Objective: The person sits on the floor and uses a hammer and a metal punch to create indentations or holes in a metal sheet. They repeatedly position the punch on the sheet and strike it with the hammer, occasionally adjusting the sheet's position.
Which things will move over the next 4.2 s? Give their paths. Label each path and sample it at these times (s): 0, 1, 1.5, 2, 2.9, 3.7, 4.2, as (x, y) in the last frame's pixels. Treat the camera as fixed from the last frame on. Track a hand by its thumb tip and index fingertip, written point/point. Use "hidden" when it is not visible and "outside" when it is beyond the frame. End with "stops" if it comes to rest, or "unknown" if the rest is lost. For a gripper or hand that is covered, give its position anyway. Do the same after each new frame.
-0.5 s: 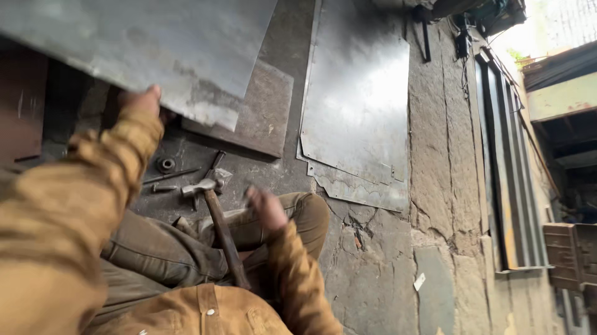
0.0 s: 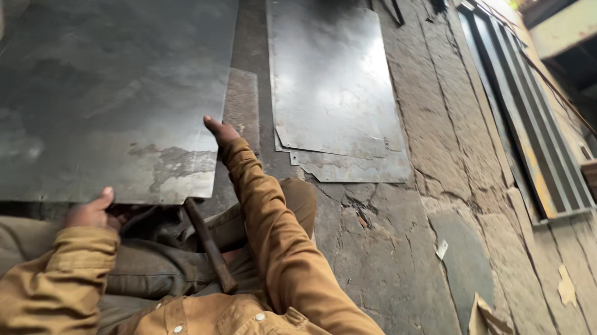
large grey metal sheet: (107, 98) (201, 81) (193, 81) (201, 84) stops
ball-peen hammer with wooden handle: (205, 240) (203, 200) (209, 195) (272, 143) (271, 128) (230, 95) (187, 64)
short steel punch: hidden (186, 160) (186, 160) (185, 192) (162, 57) (168, 61) (168, 65)
left hand: (109, 184)/(117, 192) (55, 73)/(27, 74) (57, 71)/(45, 72) (191, 183)/(172, 185) (171, 67)/(169, 62) (178, 71)/(177, 71) (181, 75)/(178, 69)
right hand: (208, 118)/(207, 130) (213, 237)/(221, 206) (214, 222)/(219, 203) (248, 150)/(254, 147) (241, 145)/(245, 144) (229, 138)/(246, 122) (215, 112)/(219, 82)

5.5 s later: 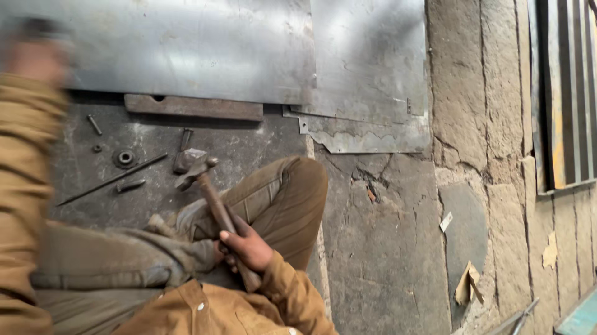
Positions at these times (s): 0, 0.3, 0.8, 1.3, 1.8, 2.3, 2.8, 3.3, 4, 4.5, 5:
large grey metal sheet: (159, 45) (158, 43) (158, 43) (158, 43) (158, 43) (158, 43) (140, 26) (180, 26) (209, 53) (205, 27) (192, 56)
ball-peen hammer with wooden handle: (219, 214) (310, 157) (307, 148) (332, 55) (261, 118) (215, 234) (219, 228) stops
short steel punch: (42, 33) (229, 45) (233, 50) (232, 47) (211, 38) (171, 176) stops
round steel die ring: (125, 158) (125, 158) (125, 158) (125, 158) (125, 158) (125, 158) (125, 158) (125, 158) (151, 124) hidden hidden
left hand: (60, 75)/(42, 62) (233, 52)/(230, 42) (237, 51)/(236, 46) (238, 50)/(236, 43) (217, 41)/(214, 38) (179, 150)/(164, 148) outside outside (98, 74)/(115, 82) (81, 50)/(110, 59) (92, 85)/(120, 91)
right hand: (223, 236)/(223, 209) (293, 184)/(296, 173) (298, 165)/(298, 153) (311, 105)/(326, 79) (255, 146)/(274, 110) (222, 238)/(226, 235) (165, 98)/(158, 100) (197, 51)/(198, 55) (158, 137)/(152, 129) (177, 92)/(180, 84) (242, 106)/(242, 96)

